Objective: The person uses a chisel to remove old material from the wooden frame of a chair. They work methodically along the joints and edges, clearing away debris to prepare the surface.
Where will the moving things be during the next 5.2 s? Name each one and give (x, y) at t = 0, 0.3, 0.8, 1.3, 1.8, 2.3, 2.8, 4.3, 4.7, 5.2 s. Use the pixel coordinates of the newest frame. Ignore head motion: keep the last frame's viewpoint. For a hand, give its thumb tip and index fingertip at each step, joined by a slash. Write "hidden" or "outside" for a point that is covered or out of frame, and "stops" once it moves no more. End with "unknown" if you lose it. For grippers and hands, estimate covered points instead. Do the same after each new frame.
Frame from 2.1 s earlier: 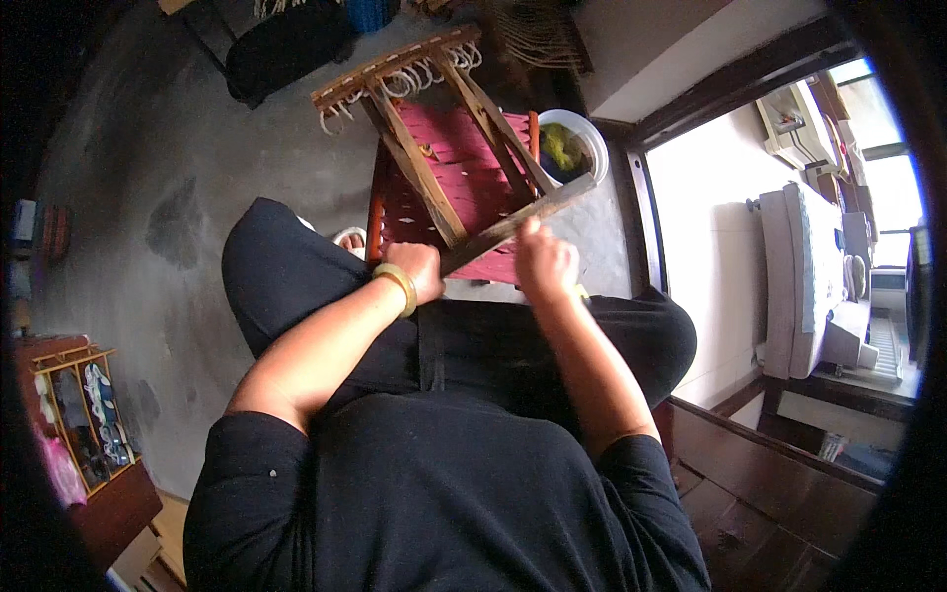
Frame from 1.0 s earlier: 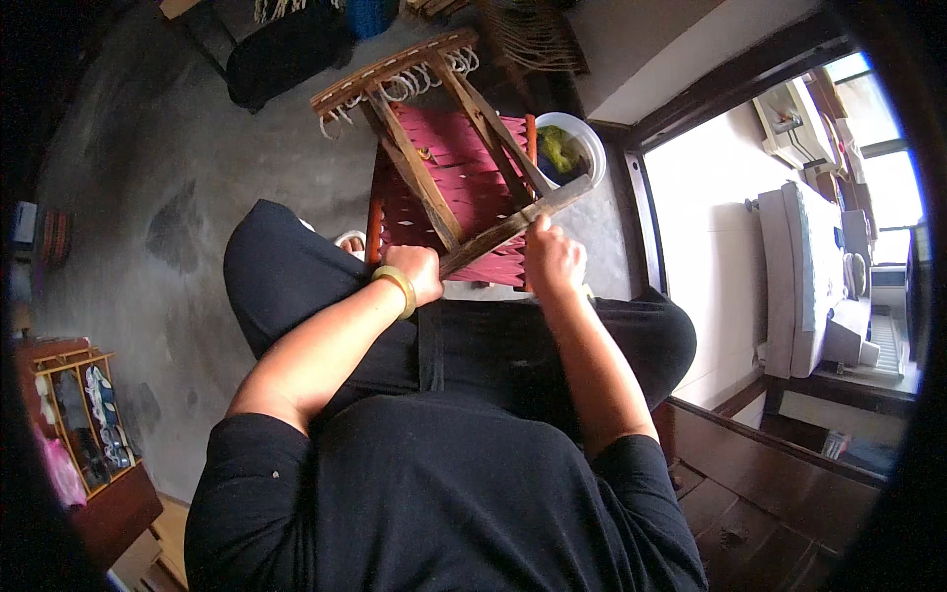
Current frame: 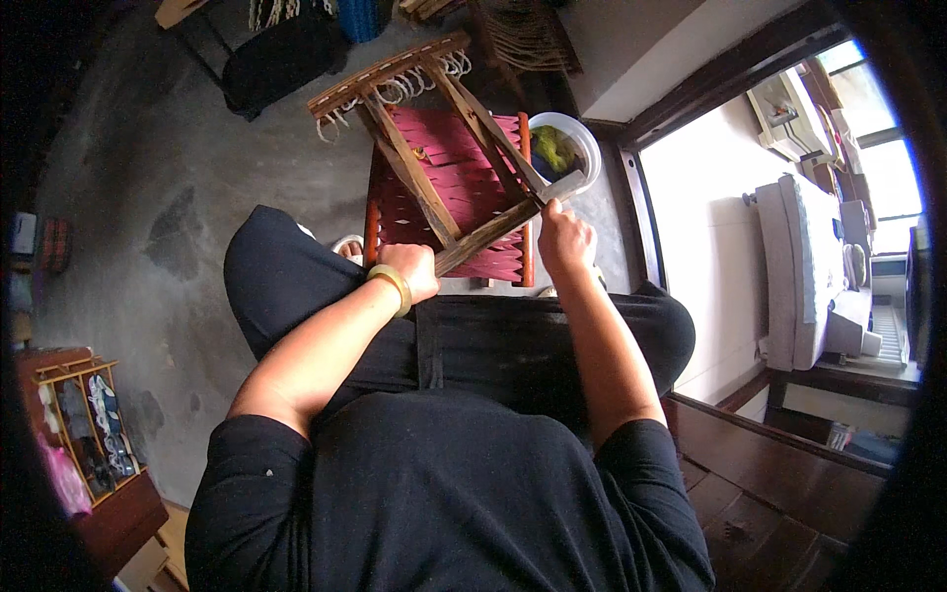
wooden folding stool frame with cut cords: (416, 178) (415, 178) (415, 175) (398, 178) (396, 178) (395, 174) (397, 157) (413, 150) stops
yellow and black utility knife: (545, 207) (483, 252) (551, 213) (562, 209) (567, 205) (563, 205) (556, 220) (513, 263) (497, 267) (491, 258)
left hand: (431, 281)/(420, 272) (431, 284)/(418, 274) (431, 281)/(419, 272) (382, 280)/(379, 270) (436, 264)/(408, 254) (420, 207)/(408, 206) (402, 194)/(399, 188) (447, 256)/(449, 238) (445, 245)/(448, 236) (445, 245)/(447, 234)
right hand: (552, 219)/(555, 218) (495, 260)/(498, 259) (547, 221)/(557, 225) (560, 213)/(573, 215) (564, 208)/(570, 222) (562, 209)/(567, 220) (551, 226)/(559, 240) (520, 283)/(523, 262) (491, 280)/(509, 270) (483, 270)/(501, 267)

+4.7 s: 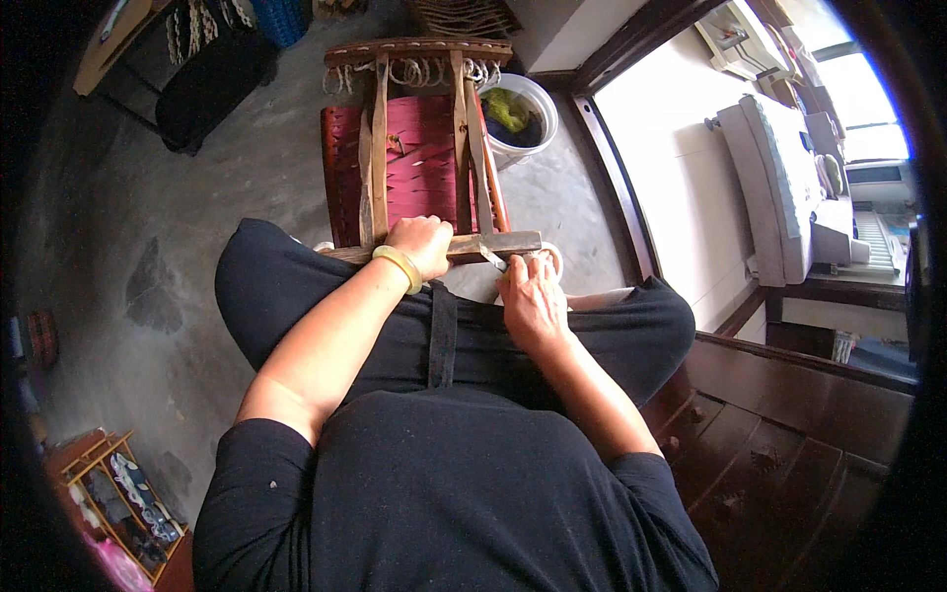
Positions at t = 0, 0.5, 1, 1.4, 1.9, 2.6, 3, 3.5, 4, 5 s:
yellow and black utility knife: (503, 266) (492, 257) (528, 257) (501, 258) (520, 257) (501, 268) (498, 264) (507, 257) (503, 268) (531, 258)
right hand: (500, 281)/(516, 265) (488, 271)/(505, 263) (520, 267)/(539, 267) (491, 268)/(512, 267) (510, 263)/(530, 264) (493, 272)/(512, 275) (491, 271)/(511, 274) (501, 267)/(521, 267) (493, 275)/(516, 272) (520, 261)/(539, 263)

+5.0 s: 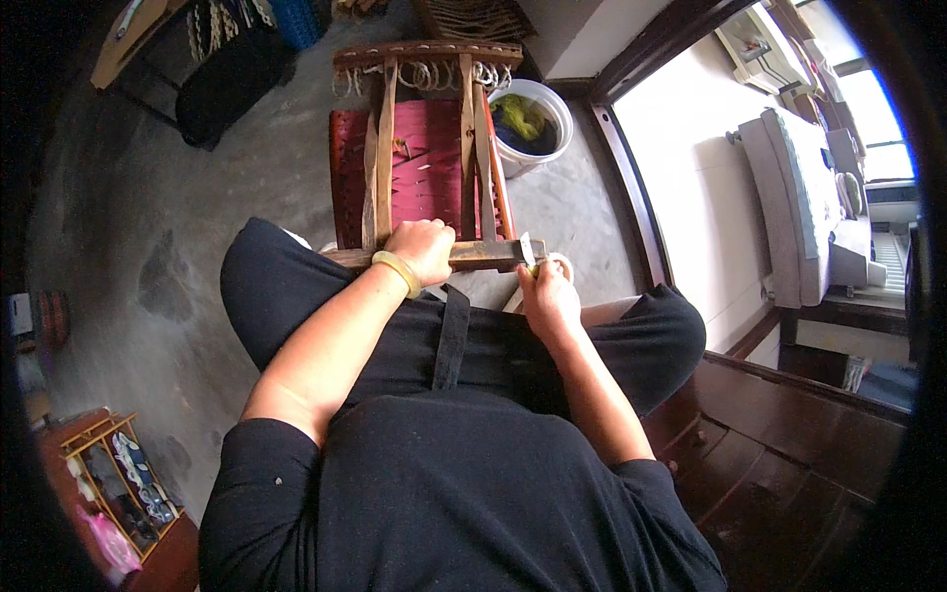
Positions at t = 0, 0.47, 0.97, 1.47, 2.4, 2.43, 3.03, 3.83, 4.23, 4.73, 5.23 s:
yellow and black utility knife: (533, 268) (506, 272) (495, 270) (499, 271) (554, 252) (558, 244) (539, 150) (555, 147) (581, 151) (575, 139) (556, 133)
right hand: (521, 270)/(541, 273) (498, 276)/(521, 276) (486, 275)/(508, 272) (493, 275)/(516, 273) (567, 205)/(553, 211) (573, 194)/(560, 200) (581, 128)/(569, 135) (589, 134)/(577, 138) (615, 141)/(603, 144) (604, 127)/(595, 128) (566, 94)/(566, 105)

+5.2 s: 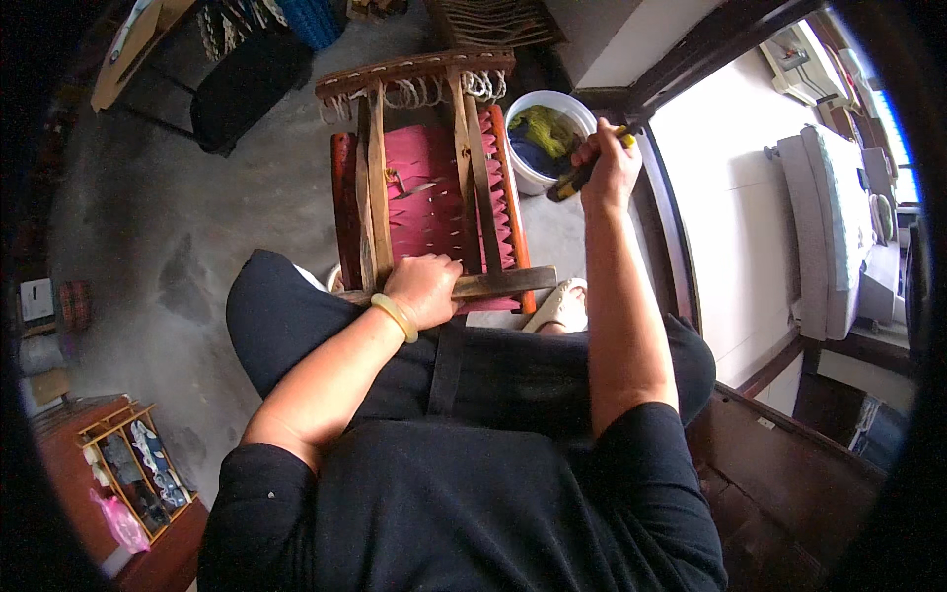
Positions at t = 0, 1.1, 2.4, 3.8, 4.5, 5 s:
yellow and black utility knife: (586, 170) (508, 299) (548, 282) (523, 281) (573, 275) (539, 282)
right hand: (600, 125)/(600, 138) (501, 307)/(528, 304) (532, 282)/(553, 294) (516, 286)/(538, 298) (564, 278)/(584, 295) (528, 288)/(548, 298)

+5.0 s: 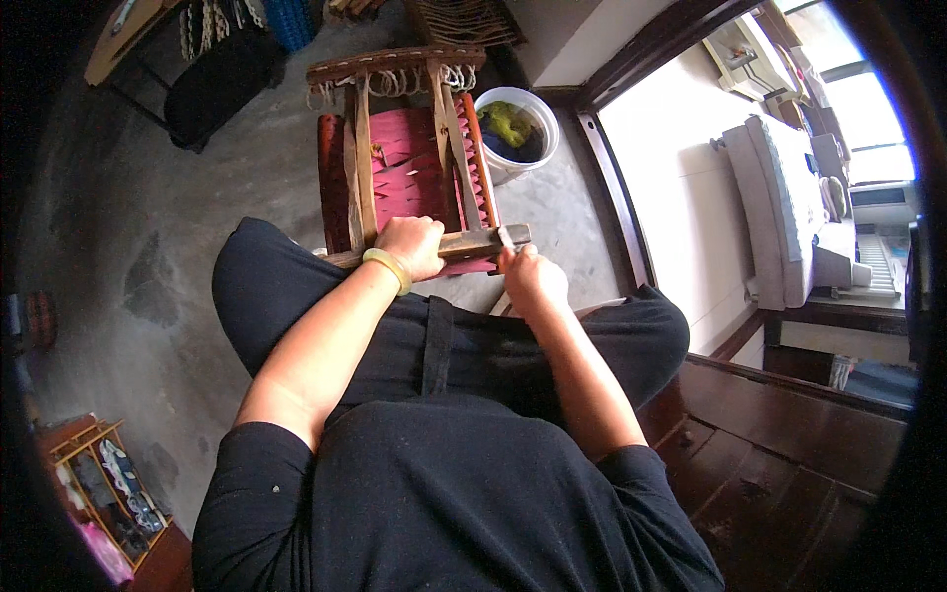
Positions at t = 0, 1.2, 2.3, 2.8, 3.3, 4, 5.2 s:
yellow and black utility knife: (511, 249) (503, 248) (484, 262) (493, 260) (516, 248) (493, 263) (512, 304)
right hand: (502, 253)/(520, 265) (496, 254)/(518, 266) (478, 268)/(504, 273) (487, 269)/(508, 264) (521, 255)/(528, 244) (492, 274)/(513, 267) (518, 253)/(499, 265)

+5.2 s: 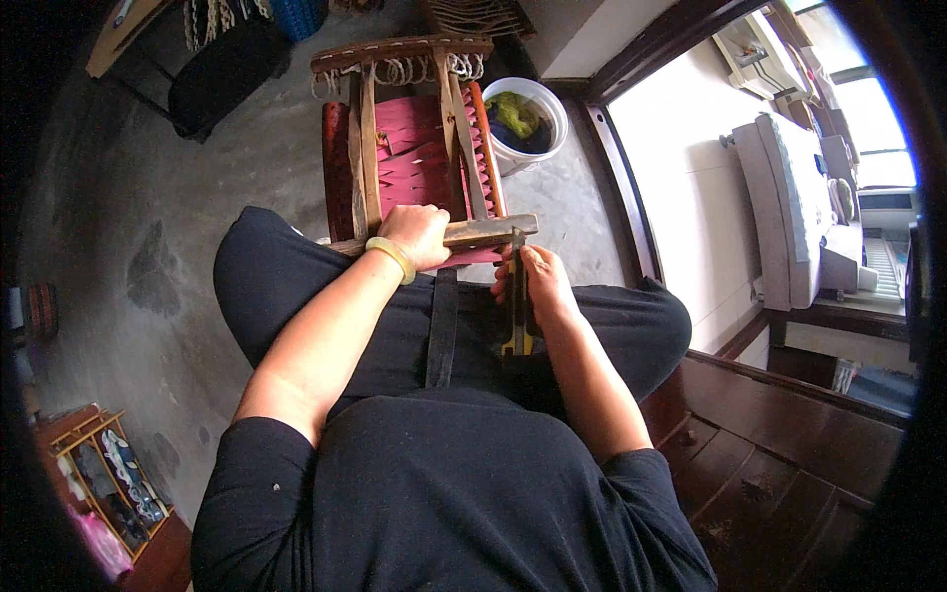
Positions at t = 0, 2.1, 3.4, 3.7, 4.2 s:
yellow and black utility knife: (518, 296) (521, 290) (513, 288) (525, 284) (545, 287)
right hand: (524, 244)/(505, 256) (527, 229)/(514, 250) (527, 226)/(510, 243) (530, 225)/(514, 243) (540, 234)/(546, 242)

